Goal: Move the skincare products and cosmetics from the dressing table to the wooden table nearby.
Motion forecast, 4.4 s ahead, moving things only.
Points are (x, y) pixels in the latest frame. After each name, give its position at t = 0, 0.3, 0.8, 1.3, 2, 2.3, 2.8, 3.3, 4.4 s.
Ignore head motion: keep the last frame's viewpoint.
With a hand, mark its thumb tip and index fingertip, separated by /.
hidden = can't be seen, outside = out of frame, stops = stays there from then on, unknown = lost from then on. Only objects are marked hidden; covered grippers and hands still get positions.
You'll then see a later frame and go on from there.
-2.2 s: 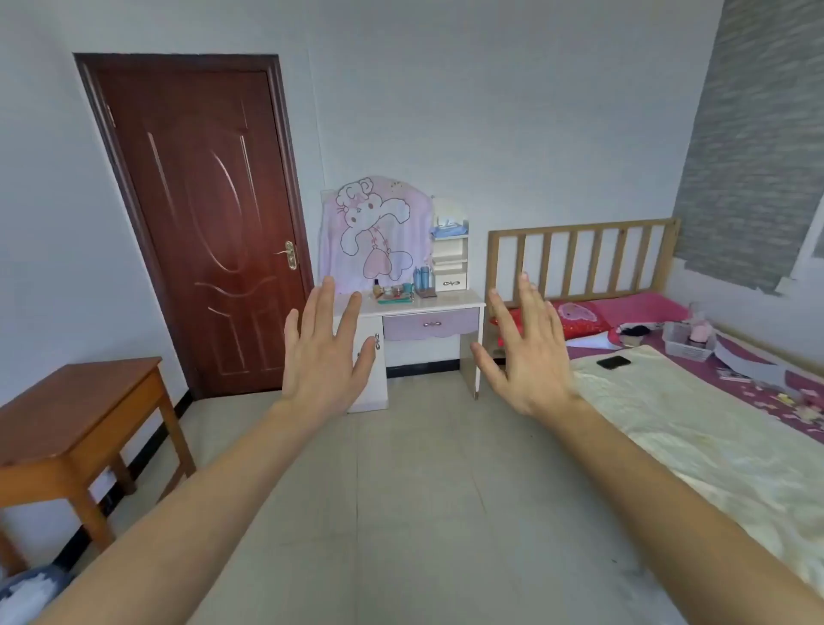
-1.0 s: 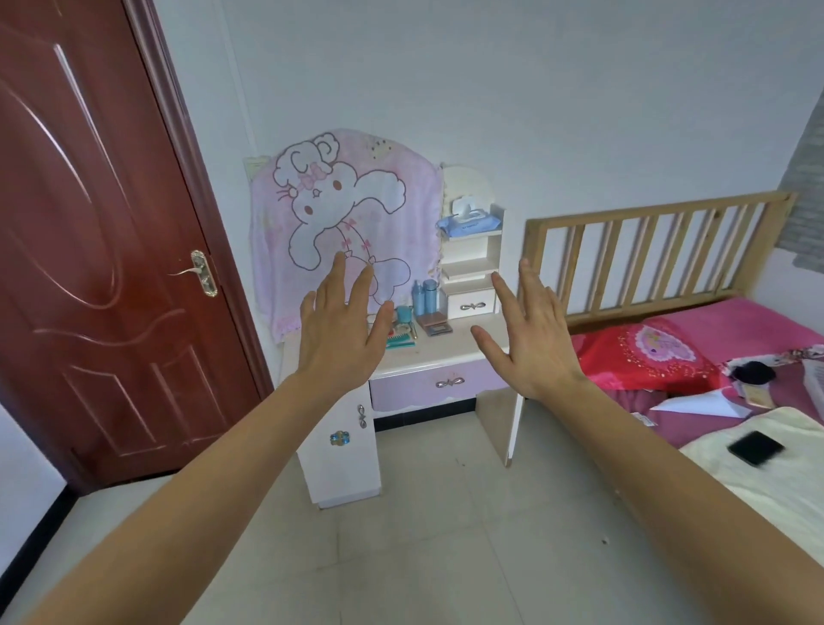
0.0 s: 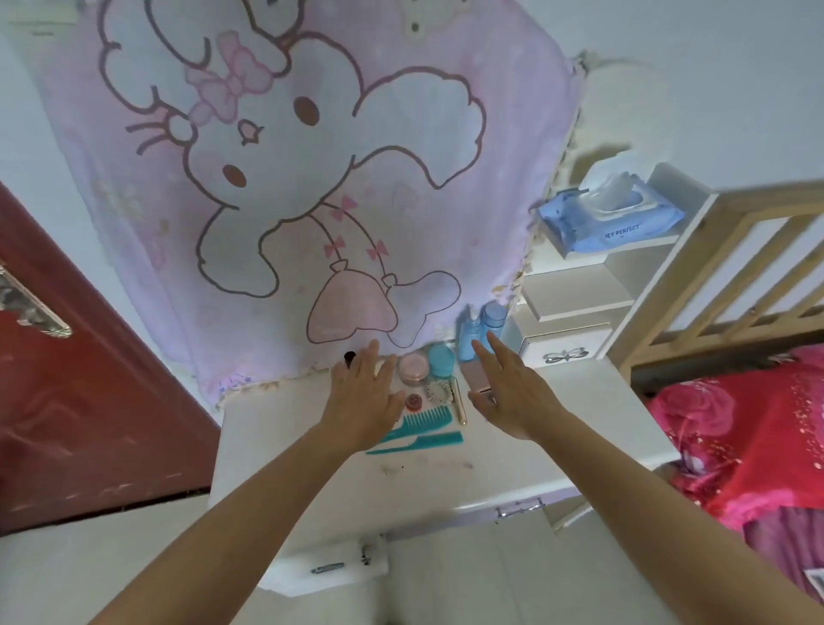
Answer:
round pink powder jar: (413, 367) (413, 367) (413, 367) (412, 356) outside hidden hidden hidden hidden
round teal jar: (440, 358) (440, 358) (440, 358) (441, 352) (105, 476) outside hidden hidden hidden
left hand: (403, 386)/(394, 350) (410, 372)/(404, 346) (422, 384)/(413, 353) (421, 373)/(409, 343) (40, 591)/outside unknown
right hand: (467, 390)/(475, 337) (452, 372)/(459, 334) (436, 376)/(436, 344) (438, 366)/(436, 337) (111, 508)/(87, 444) outside unknown

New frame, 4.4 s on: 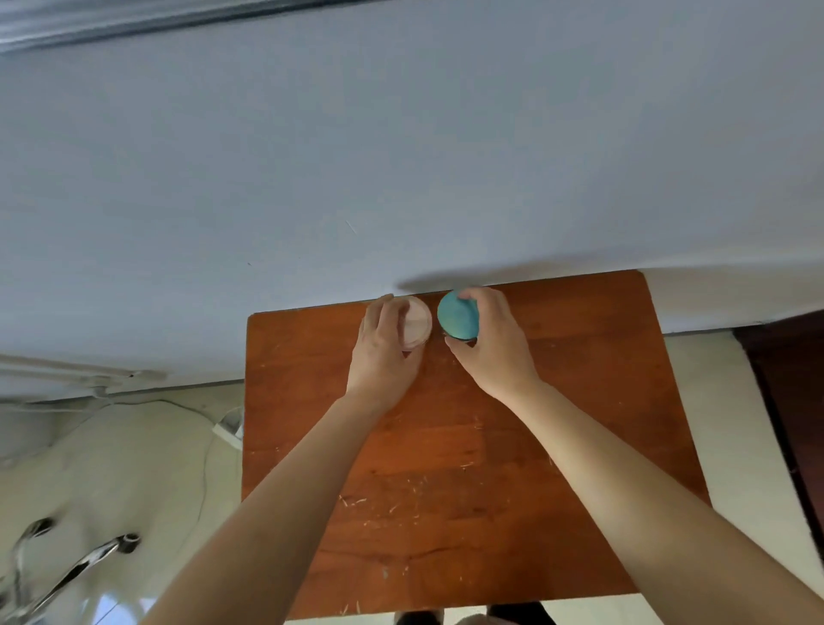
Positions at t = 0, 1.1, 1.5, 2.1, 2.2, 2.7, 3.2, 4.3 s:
left hand: (424, 341)/(406, 305) outside unknown

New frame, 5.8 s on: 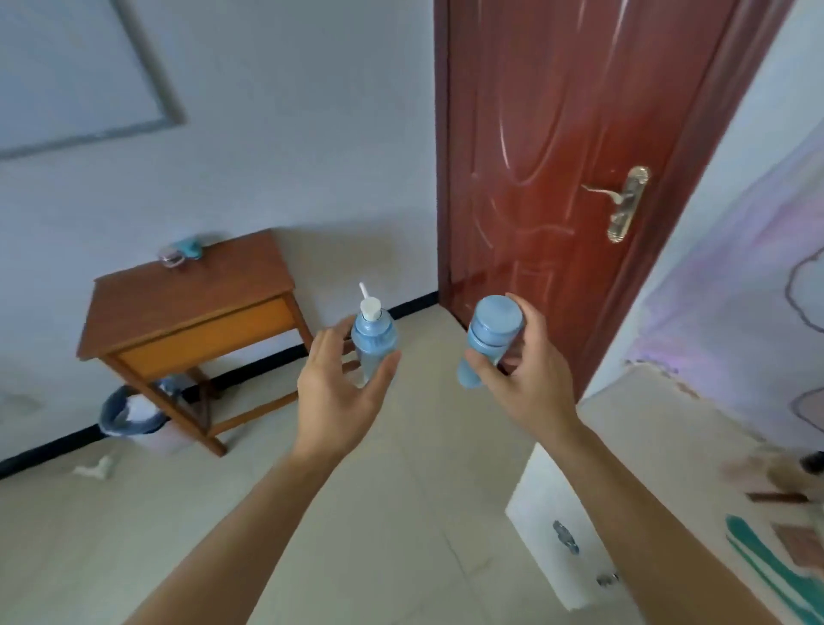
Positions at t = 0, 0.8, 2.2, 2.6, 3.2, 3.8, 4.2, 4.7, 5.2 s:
blue pump bottle: (373, 339) (133, 213) (142, 247) stops
tall blue capped bottle: (489, 338) (224, 192) (201, 227) stops
left hand: (395, 354)/(365, 322) (143, 206)/(116, 194) (144, 241)/(128, 233) (132, 224)/(116, 218) (223, 149)/(223, 135) (496, 266)/(528, 243) (744, 338)/(790, 324) outside outside
right hand: (466, 352)/(503, 300) (209, 198)/(223, 164) (186, 230)/(199, 217) (183, 219)/(201, 200) (276, 167)/(293, 148) (531, 330)/(582, 332) (796, 435)/outside outside outside

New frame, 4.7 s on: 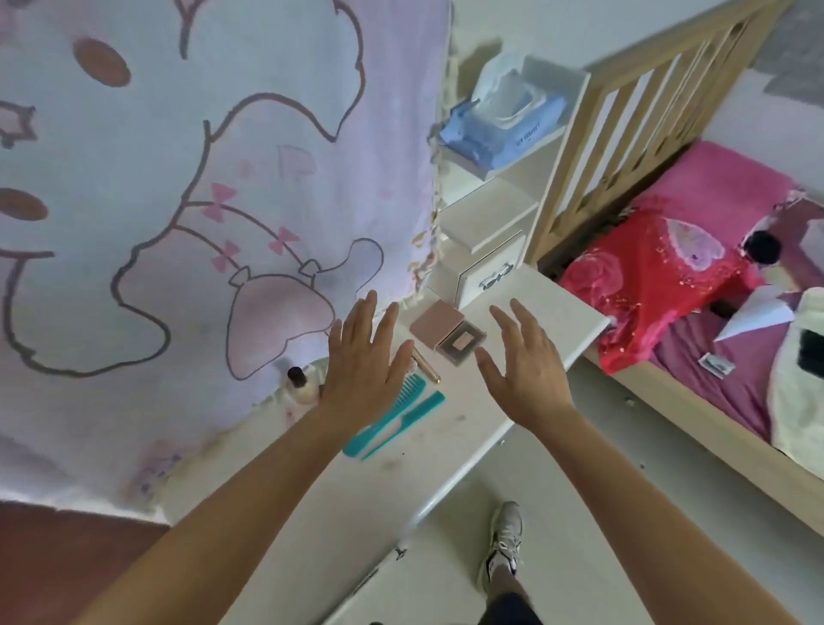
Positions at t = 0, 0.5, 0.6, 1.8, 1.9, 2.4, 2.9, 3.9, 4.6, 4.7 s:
pink rectangular palette: (435, 322) (435, 322) (435, 322) (410, 295) (399, 286) (240, 505) hidden hidden hidden hidden
dark compact with clear lid: (460, 341) (460, 341) (460, 341) (476, 313) (465, 299) (348, 364) hidden hidden hidden hidden
left hand: (405, 342)/(391, 308) (428, 315)/(409, 309) (428, 319)/(409, 314) (422, 311)/(399, 288) (413, 304)/(385, 277) (292, 504)/(197, 517) unknown
right hand: (479, 347)/(496, 309) (476, 315)/(474, 290) (466, 323)/(464, 297) (469, 334)/(472, 298) (460, 319)/(462, 280) (360, 406)/(323, 338) unknown

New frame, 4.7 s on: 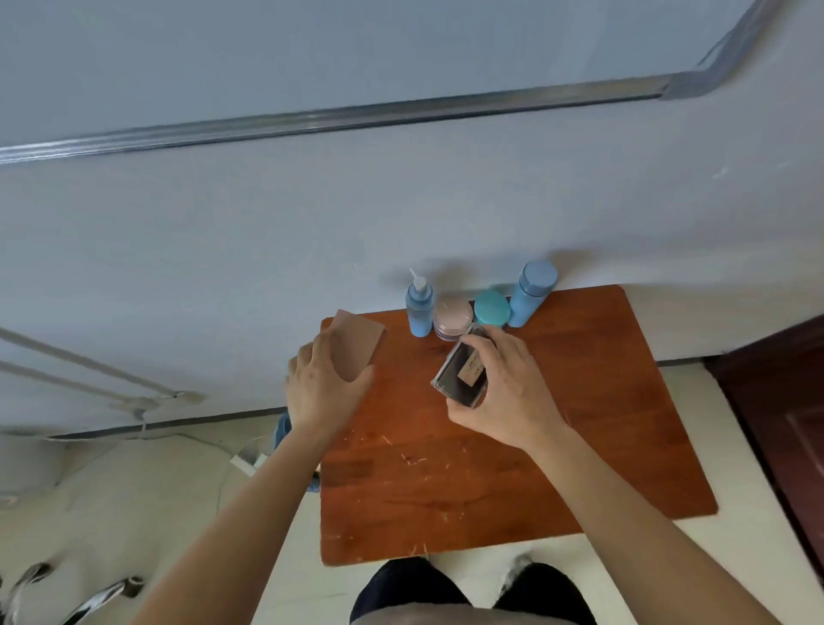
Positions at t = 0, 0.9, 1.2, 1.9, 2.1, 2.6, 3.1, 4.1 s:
pink rectangular palette: (353, 343) (374, 347) stops
dark compact with clear lid: (466, 369) (423, 362) stops
left hand: (369, 363)/(329, 328) (377, 356)/(365, 335) (371, 331)/(352, 300) (684, 283)/(681, 217) outside unknown
right hand: (449, 402)/(465, 337) (420, 392)/(415, 352) (454, 321)/(452, 304) outside outside unknown

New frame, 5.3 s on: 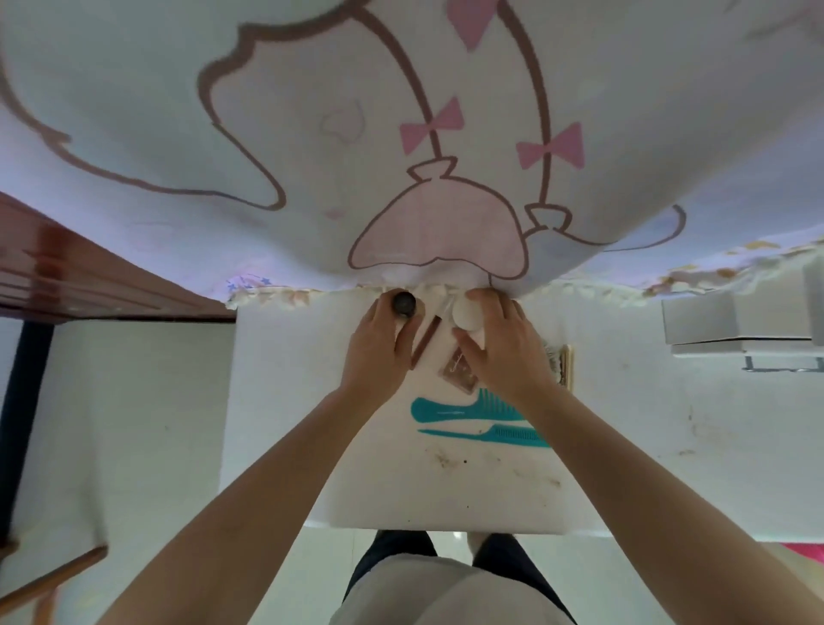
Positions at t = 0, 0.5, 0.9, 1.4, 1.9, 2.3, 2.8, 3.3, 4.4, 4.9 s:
foundation bottle with black cap: (406, 307) (154, 350) outside hidden hidden hidden outside outside hidden hidden
small white-lidded jar: (469, 314) (382, 307) outside hidden outside hidden outside outside hidden hidden
left hand: (415, 313)/(405, 305) (182, 367)/(175, 354) unknown
right hand: (457, 330)/(472, 298) (364, 350)/(375, 282) outside unknown

